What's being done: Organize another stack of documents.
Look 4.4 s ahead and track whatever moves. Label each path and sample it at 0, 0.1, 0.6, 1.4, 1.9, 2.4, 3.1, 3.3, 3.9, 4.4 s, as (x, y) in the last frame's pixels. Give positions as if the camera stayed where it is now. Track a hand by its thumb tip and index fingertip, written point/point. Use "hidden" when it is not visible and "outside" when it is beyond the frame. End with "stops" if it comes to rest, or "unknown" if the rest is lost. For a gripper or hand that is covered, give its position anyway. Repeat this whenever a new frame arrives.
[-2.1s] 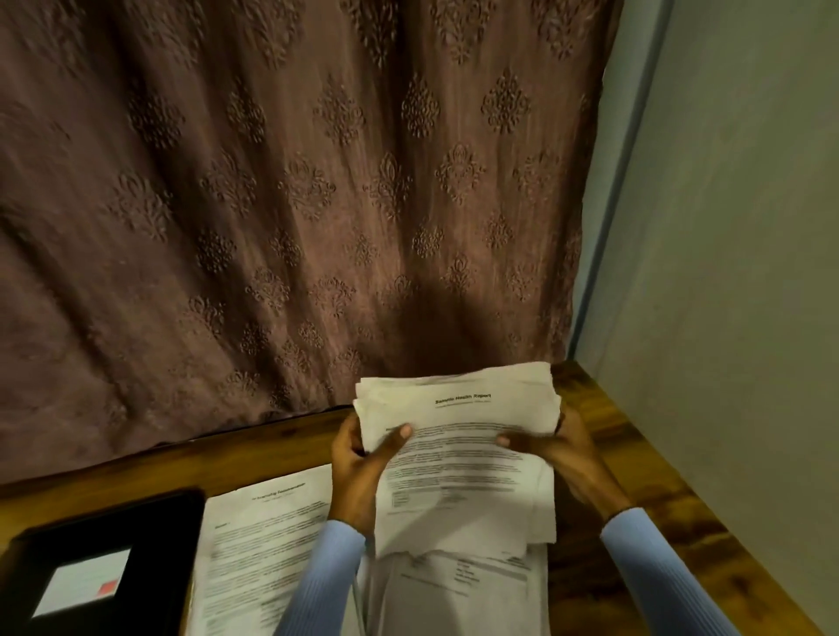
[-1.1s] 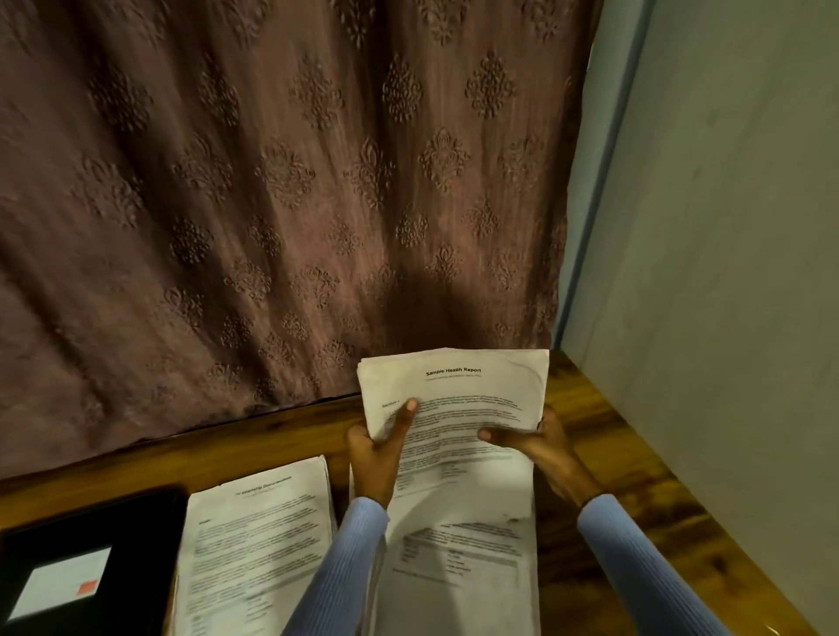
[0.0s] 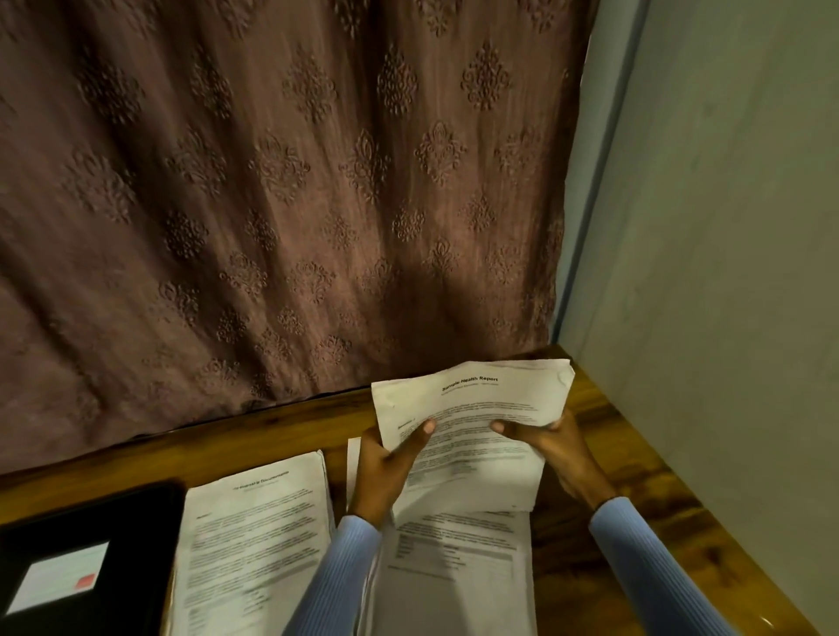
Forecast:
health report paper stack: (469, 442) (468, 438) (425, 425) (440, 461) (449, 472) (448, 470) (448, 458) (447, 461) (437, 442) (434, 461)
left hand: (429, 427)/(425, 408) (428, 428)/(424, 408) (366, 407)/(360, 393) (353, 437)/(361, 425) (382, 471)/(379, 452) (374, 461)/(372, 445) (345, 422)/(346, 400) (342, 408)/(346, 395) (351, 396)/(352, 385) (331, 431)/(332, 424)
right hand: (491, 431)/(502, 392) (496, 429)/(506, 393) (519, 429)/(520, 421) (506, 422)/(510, 395) (514, 451)/(519, 426) (545, 424)/(544, 408) (542, 401)/(539, 393) (539, 391)/(539, 382) (511, 477)/(508, 459) (525, 476)/(525, 469)

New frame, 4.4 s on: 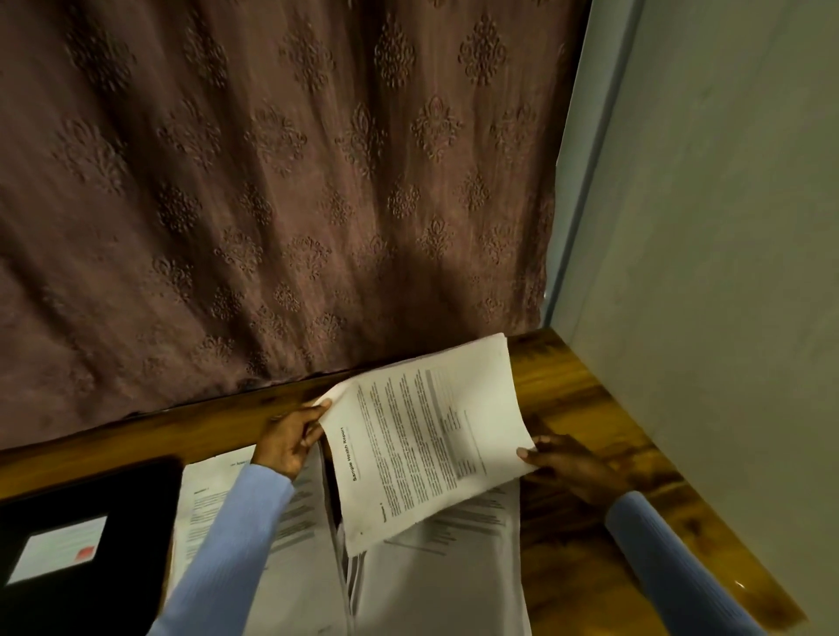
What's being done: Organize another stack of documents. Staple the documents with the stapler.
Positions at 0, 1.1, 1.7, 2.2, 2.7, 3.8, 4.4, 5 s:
health report paper stack: (427, 437) (418, 460) (437, 452) (435, 473) (435, 463) (439, 440) (449, 441) (447, 437)
metal stapler with blue tip: hidden hidden hidden hidden hidden hidden (492, 578) (448, 588)
left hand: (327, 408)/(328, 400) (319, 445)/(314, 436) (353, 484)/(360, 485) (383, 566)/(375, 532) (387, 575)/(370, 516) (409, 539)/(402, 513) (421, 530)/(418, 520) (420, 529)/(416, 514)
right hand: (516, 451)/(516, 445) (534, 457)/(532, 450) (556, 477)/(557, 468) (554, 479)/(556, 477) (552, 478)/(556, 479) (603, 526)/(616, 507) (481, 539)/(469, 539) (432, 544)/(432, 527)

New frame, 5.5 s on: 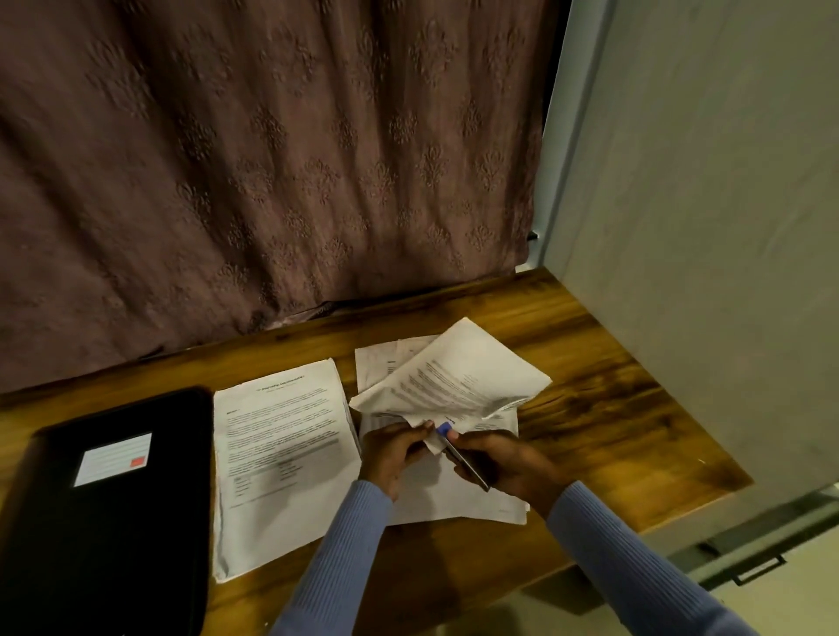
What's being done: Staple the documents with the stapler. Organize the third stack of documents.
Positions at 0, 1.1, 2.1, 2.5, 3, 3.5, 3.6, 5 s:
health report paper stack: (455, 379) (451, 383) (451, 383) (441, 307) (430, 343) (424, 336) (416, 345) (323, 462)
education transcript paper stack: (439, 459) (439, 459) (439, 459) (439, 459) (439, 459) (439, 459) (439, 459) (447, 423)
metal stapler with blue tip: (463, 456) (462, 479) hidden hidden hidden hidden hidden (588, 427)
left hand: (435, 427)/(430, 418) (452, 443)/(443, 435) (427, 425)/(428, 404) (389, 278)/(404, 264) (402, 336)/(384, 317) (379, 309)/(371, 307) (362, 306)/(353, 308) (356, 446)/(339, 417)
right hand: (444, 437)/(443, 439) (440, 460)/(443, 456) (545, 406)/(557, 396) (454, 282)/(487, 226) (465, 313)/(469, 295) (455, 315)/(460, 297) (442, 314)/(444, 294) (406, 440)/(383, 403)

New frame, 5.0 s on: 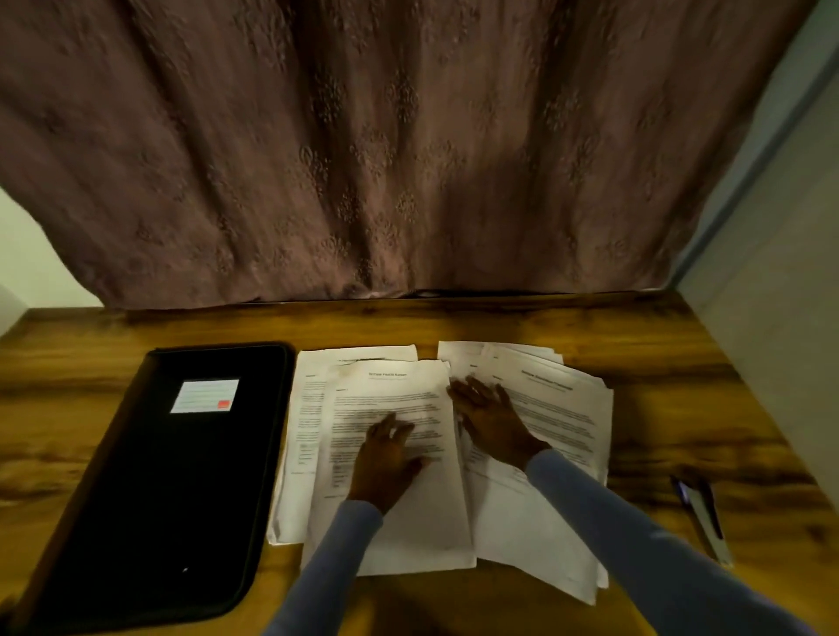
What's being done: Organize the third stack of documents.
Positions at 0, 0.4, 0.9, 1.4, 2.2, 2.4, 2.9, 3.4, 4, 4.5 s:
education transcript paper stack: (531, 459) (554, 459) (571, 464) (599, 471) (608, 464) (606, 462) (600, 464) (598, 466) (593, 463) (602, 467)
left hand: (425, 451)/(412, 414) (417, 452)/(406, 416) (530, 448)/(531, 416) (543, 451)/(548, 413) (526, 416)/(526, 388) (523, 405)/(518, 378) (521, 404)/(518, 388) (515, 401)/(513, 391) (509, 413)/(502, 405) (508, 417)/(504, 392)
right hand: (476, 455)/(459, 409) (496, 430)/(483, 405) (549, 486)/(541, 440) (570, 521)/(566, 466) (573, 406)/(570, 405) (540, 396)/(546, 418) (553, 400)/(552, 404) (514, 419)/(538, 401) (558, 389)/(575, 387) (529, 409)/(537, 400)

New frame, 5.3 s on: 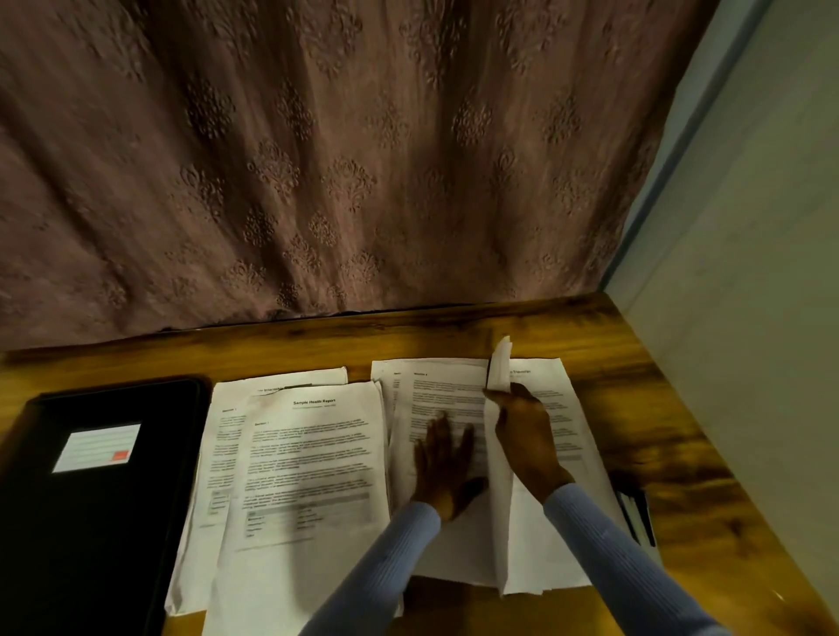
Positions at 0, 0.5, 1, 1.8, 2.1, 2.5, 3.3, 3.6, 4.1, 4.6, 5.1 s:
education transcript paper stack: (518, 475) (517, 477) (514, 475) (511, 472) (513, 470) (516, 470) (535, 475) (530, 471) (505, 449) (509, 378) (506, 388)
left hand: (487, 472)/(466, 417) (431, 417)/(420, 391) (428, 406)/(431, 397) (431, 399)/(434, 385) (456, 419)/(441, 406) (452, 408)/(442, 382) (430, 384)/(425, 375) (446, 388)/(446, 389) (458, 400)/(452, 375) (459, 343)/(454, 326) (457, 359)/(442, 336)
right hand: (496, 406)/(489, 381) (458, 406)/(464, 386) (432, 414)/(453, 401) (438, 415)/(454, 402) (467, 402)/(472, 362) (449, 407)/(458, 394) (501, 406)/(503, 381) (487, 400)/(499, 367) (503, 404)/(515, 383) (561, 368)/(562, 342) (557, 376)/(577, 323)

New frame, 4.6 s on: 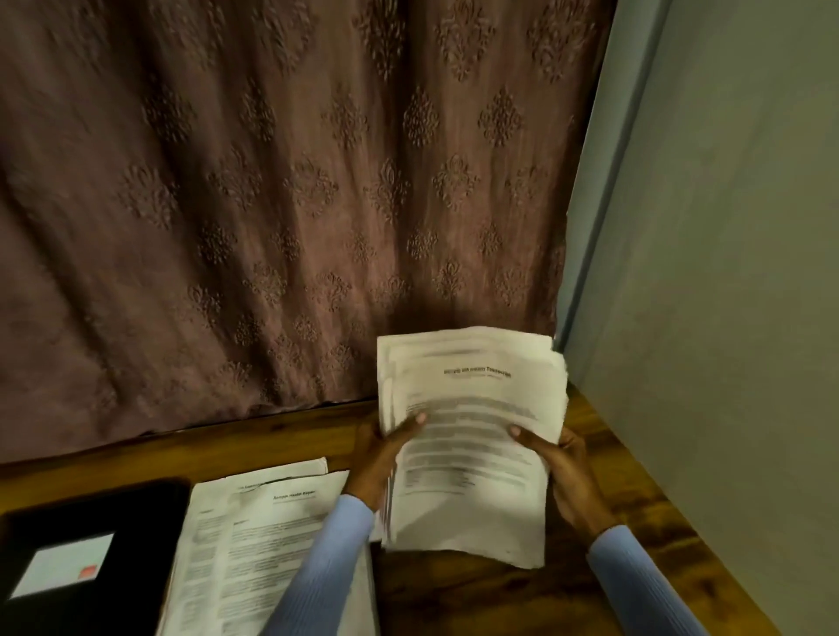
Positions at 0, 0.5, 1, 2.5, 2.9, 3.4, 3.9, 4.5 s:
education transcript paper stack: (469, 449) (467, 457) (472, 455) (459, 446) (465, 459) (466, 466) (474, 480) (476, 483)
left hand: (425, 421)/(419, 406) (424, 435)/(409, 416) (446, 431)/(422, 416) (304, 402)/(355, 404) (403, 448)/(389, 423) (411, 439)/(394, 428) (415, 470)/(404, 450) (422, 464)/(405, 450)
right hand: (510, 435)/(513, 413) (504, 440)/(521, 395) (495, 450)/(512, 406) (523, 445)/(534, 426) (533, 456)/(540, 423) (545, 456)/(536, 433) (546, 464)/(545, 436) (548, 454)/(551, 436)

